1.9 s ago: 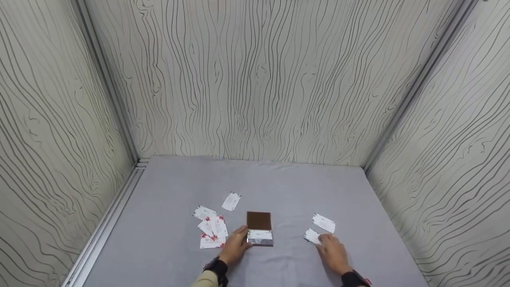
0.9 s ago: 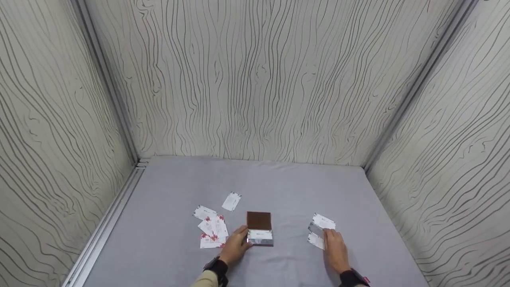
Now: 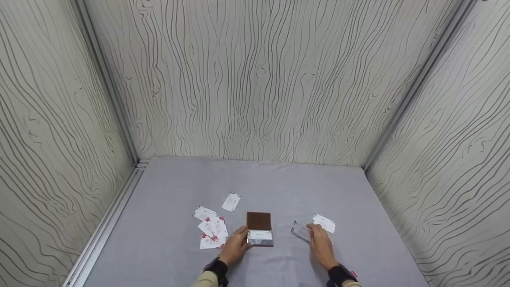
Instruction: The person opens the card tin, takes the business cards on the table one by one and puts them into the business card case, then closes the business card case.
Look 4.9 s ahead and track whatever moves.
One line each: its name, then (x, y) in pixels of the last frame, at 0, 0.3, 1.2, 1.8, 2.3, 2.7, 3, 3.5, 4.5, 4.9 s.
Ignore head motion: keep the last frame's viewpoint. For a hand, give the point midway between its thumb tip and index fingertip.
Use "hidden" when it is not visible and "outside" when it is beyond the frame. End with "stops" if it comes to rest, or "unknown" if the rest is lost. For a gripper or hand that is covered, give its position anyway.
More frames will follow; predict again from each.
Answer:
white business card: (300, 231) (291, 230) (273, 228) (264, 227) (261, 230) (260, 232) stops
right hand: (315, 235) (305, 233) (288, 231) (279, 233) (276, 233) (274, 234) (271, 235) (269, 240) stops

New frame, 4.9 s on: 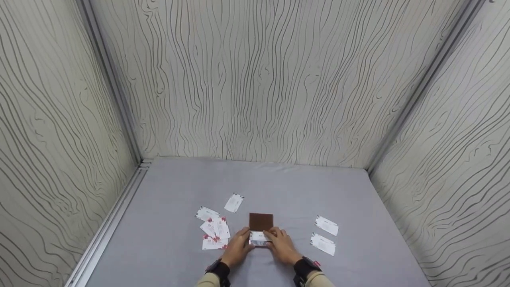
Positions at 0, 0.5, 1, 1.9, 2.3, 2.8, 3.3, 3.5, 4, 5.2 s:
right hand: (272, 244) (272, 245) (278, 243) (289, 243) (294, 246) (314, 245) (325, 251) (325, 251) (324, 250) (323, 242)

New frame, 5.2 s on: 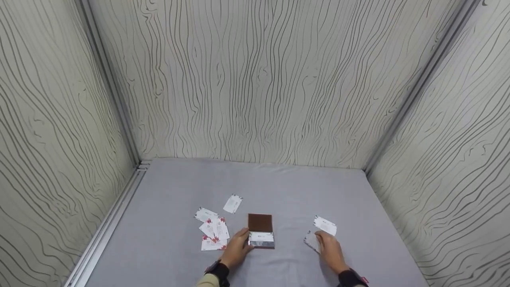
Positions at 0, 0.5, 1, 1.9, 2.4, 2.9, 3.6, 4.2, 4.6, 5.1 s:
white business card: (312, 242) (307, 238) (304, 237) (288, 237) (281, 234) (274, 230) (264, 228) (262, 232) (260, 235) (258, 235)
right hand: (322, 242) (317, 239) (308, 244) (295, 247) (286, 242) (285, 234) (277, 230) (275, 234) (272, 237) (269, 241)

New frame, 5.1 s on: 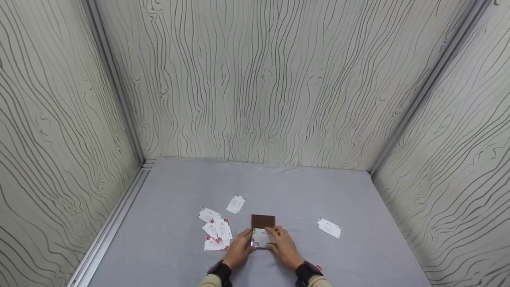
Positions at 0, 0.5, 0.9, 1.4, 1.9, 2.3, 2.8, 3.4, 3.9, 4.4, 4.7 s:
right hand: (272, 243) (272, 245) (272, 245) (273, 245) (278, 246) (284, 245) (306, 243) (328, 240) (332, 242) (332, 245) (332, 246)

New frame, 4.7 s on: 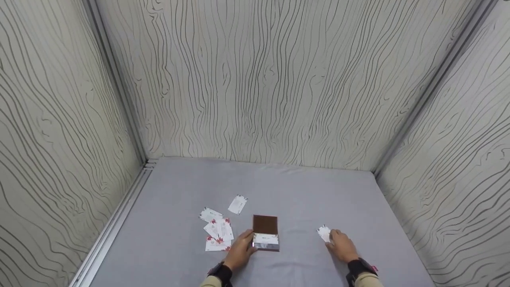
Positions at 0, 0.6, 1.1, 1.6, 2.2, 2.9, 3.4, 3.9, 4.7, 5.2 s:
white business card: (325, 234) (328, 229) (323, 227) (315, 227) (305, 234) (294, 231) (290, 230) (282, 229) (279, 228) (275, 232)
right hand: (334, 247) (337, 239) (335, 235) (325, 231) (312, 232) (303, 229) (299, 228) (293, 235) (284, 237) (278, 238)

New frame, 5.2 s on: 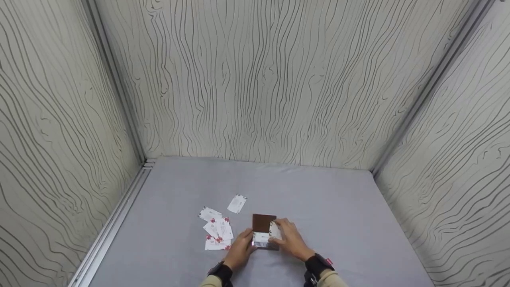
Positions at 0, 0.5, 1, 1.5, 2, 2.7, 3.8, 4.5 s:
white business card: (275, 231) (268, 233) (267, 232) (267, 233) (262, 233) (261, 235) (265, 237) (265, 237)
right hand: (277, 236) (272, 239) (271, 239) (275, 234) (271, 234) (269, 238) (280, 246) (281, 247)

